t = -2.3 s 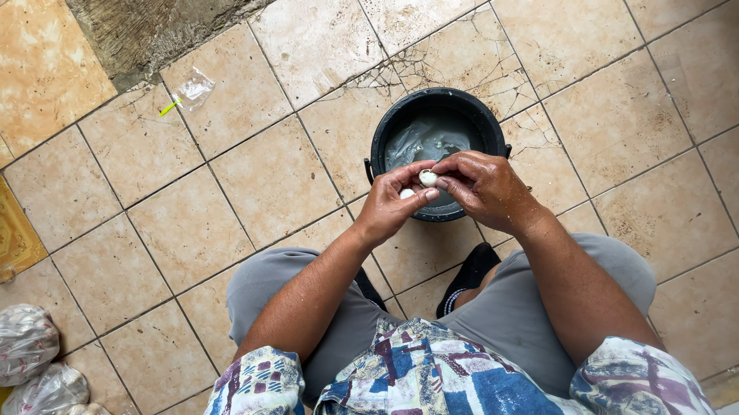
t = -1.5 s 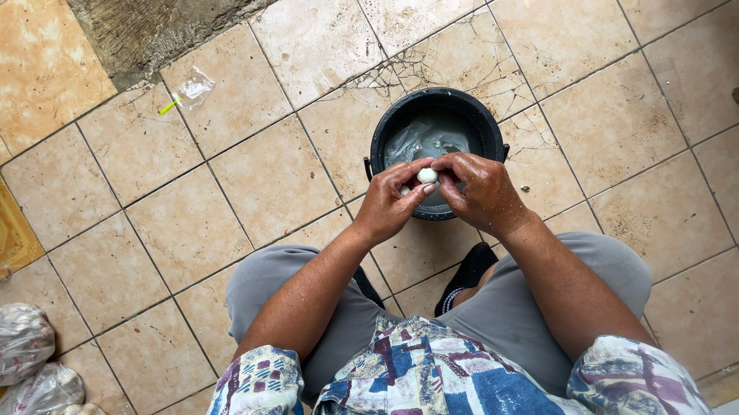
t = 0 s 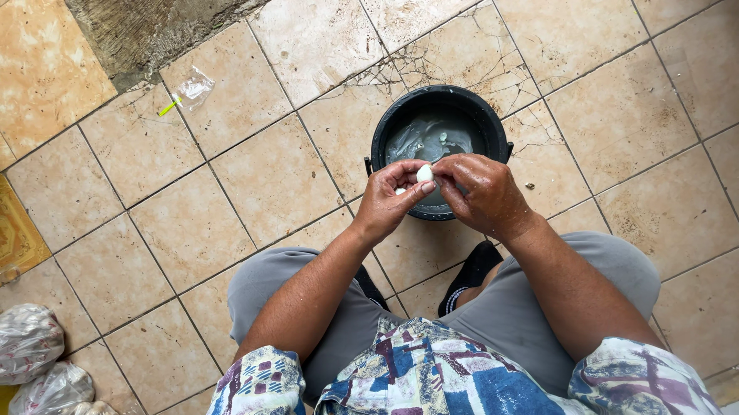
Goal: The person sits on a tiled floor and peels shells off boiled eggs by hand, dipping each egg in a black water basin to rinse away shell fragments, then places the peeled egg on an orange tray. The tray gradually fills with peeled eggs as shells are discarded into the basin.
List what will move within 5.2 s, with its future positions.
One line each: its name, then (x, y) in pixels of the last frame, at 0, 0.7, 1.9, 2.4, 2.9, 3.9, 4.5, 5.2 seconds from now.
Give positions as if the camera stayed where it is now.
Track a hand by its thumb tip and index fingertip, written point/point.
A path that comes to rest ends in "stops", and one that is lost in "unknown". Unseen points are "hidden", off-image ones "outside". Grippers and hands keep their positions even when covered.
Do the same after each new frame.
right hand: (437, 178)/(437, 170) (457, 156)/(452, 150) (447, 177)/(449, 171) (456, 163)/(455, 156) (440, 176)/(439, 166) (438, 177)/(437, 171) (444, 171)/(444, 159) (446, 169)/(445, 162)

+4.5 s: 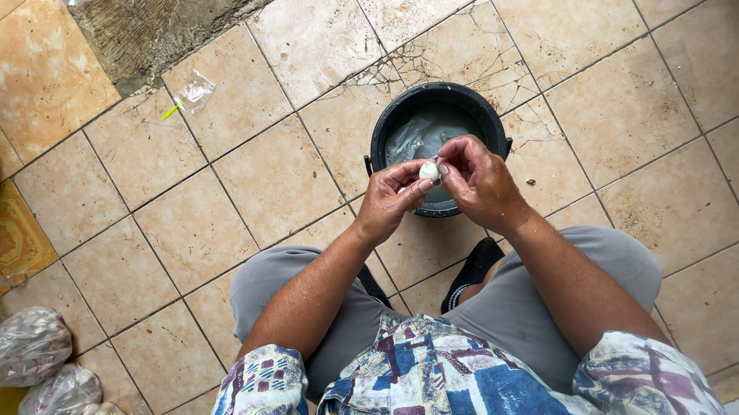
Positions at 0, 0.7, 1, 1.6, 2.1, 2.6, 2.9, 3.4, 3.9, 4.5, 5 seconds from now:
small white boiled egg: (430, 173) (421, 168) (417, 164) (429, 176) (420, 163) (238, 139) (257, 182) (337, 150) stops
small white boiled egg: (402, 190) hidden hidden (407, 192) (409, 191) (244, 150) (254, 178) (290, 187) stops
orange plastic tray: hidden (246, 152) (246, 152) (246, 152) (246, 152) (246, 152) (246, 152) (244, 154) (295, 153) (300, 156) (300, 156)
left hand: (428, 184)/(435, 165) (423, 175)/(431, 162) (419, 171)/(427, 158) (436, 187)/(438, 173) (409, 166)/(430, 152) (224, 118)/(236, 126) (244, 159)/(248, 158) (244, 205)/(232, 207) (269, 167)/(237, 163) (442, 171)/(440, 161) (417, 193)/(412, 170)
right hand: (442, 167)/(441, 155) (444, 165)/(443, 157) (465, 139)/(459, 136) (439, 172)/(438, 164) (468, 151)/(456, 145) (445, 178)/(440, 169) (445, 177)/(441, 173) (432, 168)/(434, 160) (437, 165)/(430, 164) (476, 155)/(474, 146) (423, 158)/(416, 158)

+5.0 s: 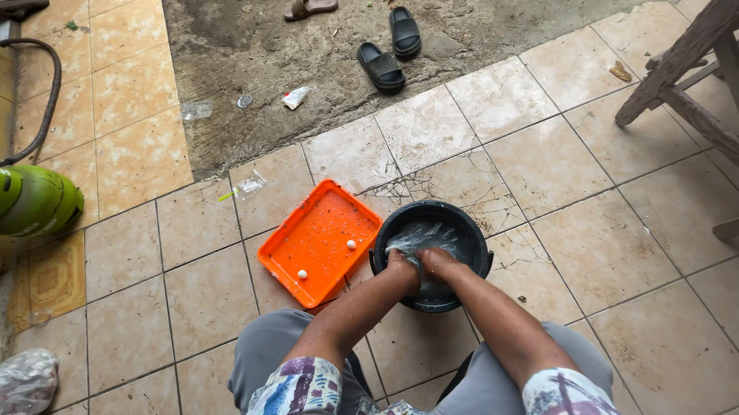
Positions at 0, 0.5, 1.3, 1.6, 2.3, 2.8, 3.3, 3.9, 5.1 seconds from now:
small boiled quail egg: hidden hidden hidden (462, 258) hidden hidden hidden hidden (414, 254)
left hand: (413, 289)/(411, 270) (437, 256)/(439, 257) (438, 265)/(432, 252) (428, 288)/(430, 279) (415, 271)/(419, 247) (424, 276)/(431, 256) (416, 272)/(423, 254) (417, 270)/(423, 254) (414, 263)/(413, 251)
right hand: (420, 259)/(414, 259) (426, 252)/(426, 246) (449, 257)/(445, 245) (455, 263)/(461, 248) (398, 293)/(393, 287) (410, 297)/(407, 287) (402, 290)/(401, 286) (405, 295)/(405, 286) (422, 255)/(422, 248)

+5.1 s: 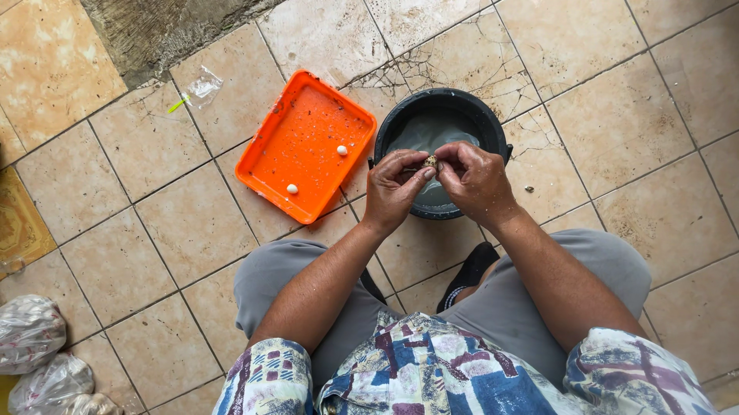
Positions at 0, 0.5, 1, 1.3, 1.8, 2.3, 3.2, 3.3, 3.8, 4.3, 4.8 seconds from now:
right hand: (441, 163)/(439, 154) (443, 166)/(442, 156) (442, 167)/(444, 162) (457, 154)/(455, 147) (444, 171)/(443, 162) (451, 162)/(446, 157) (445, 170)/(443, 166) (445, 170)/(444, 167) (441, 169)/(440, 162) stops

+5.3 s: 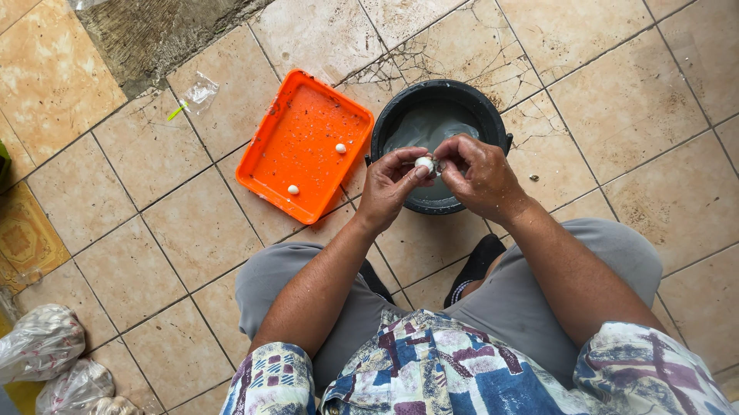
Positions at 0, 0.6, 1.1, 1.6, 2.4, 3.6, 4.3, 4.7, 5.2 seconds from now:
left hand: (423, 169)/(427, 152) (431, 181)/(433, 161) (434, 186)/(435, 163) (428, 176)/(425, 151) (427, 177)/(430, 157) (433, 177)/(431, 153) (432, 179)/(433, 154) (433, 182)/(434, 155) (427, 182)/(431, 159)

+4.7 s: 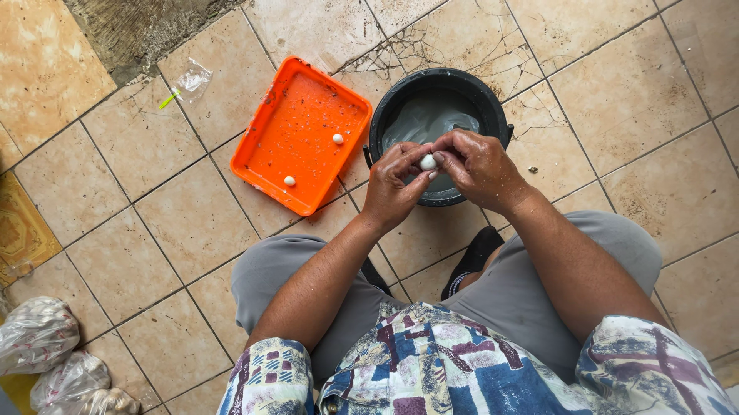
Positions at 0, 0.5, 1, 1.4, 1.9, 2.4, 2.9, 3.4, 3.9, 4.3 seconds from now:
small boiled quail egg: (427, 163) (427, 164) (425, 160) (420, 156) (425, 160) (421, 156) (412, 145) (422, 156) (423, 156) (383, 139)
left hand: (433, 173)/(435, 146) (427, 173)/(431, 150) (431, 173)/(430, 141) (429, 168)/(425, 144) (431, 173)/(429, 150) (426, 165)/(427, 141) (410, 150)/(414, 130) (427, 168)/(424, 147) (418, 164)/(426, 144) (377, 136)/(380, 121)
right hand: (440, 154)/(437, 151) (436, 161)/(433, 152) (441, 149)/(441, 145) (431, 165)/(434, 157) (436, 156)/(436, 150) (437, 159)/(437, 152) (453, 137)/(453, 128) (437, 155)/(434, 149) (439, 153)/(438, 147) (463, 137)/(454, 136)

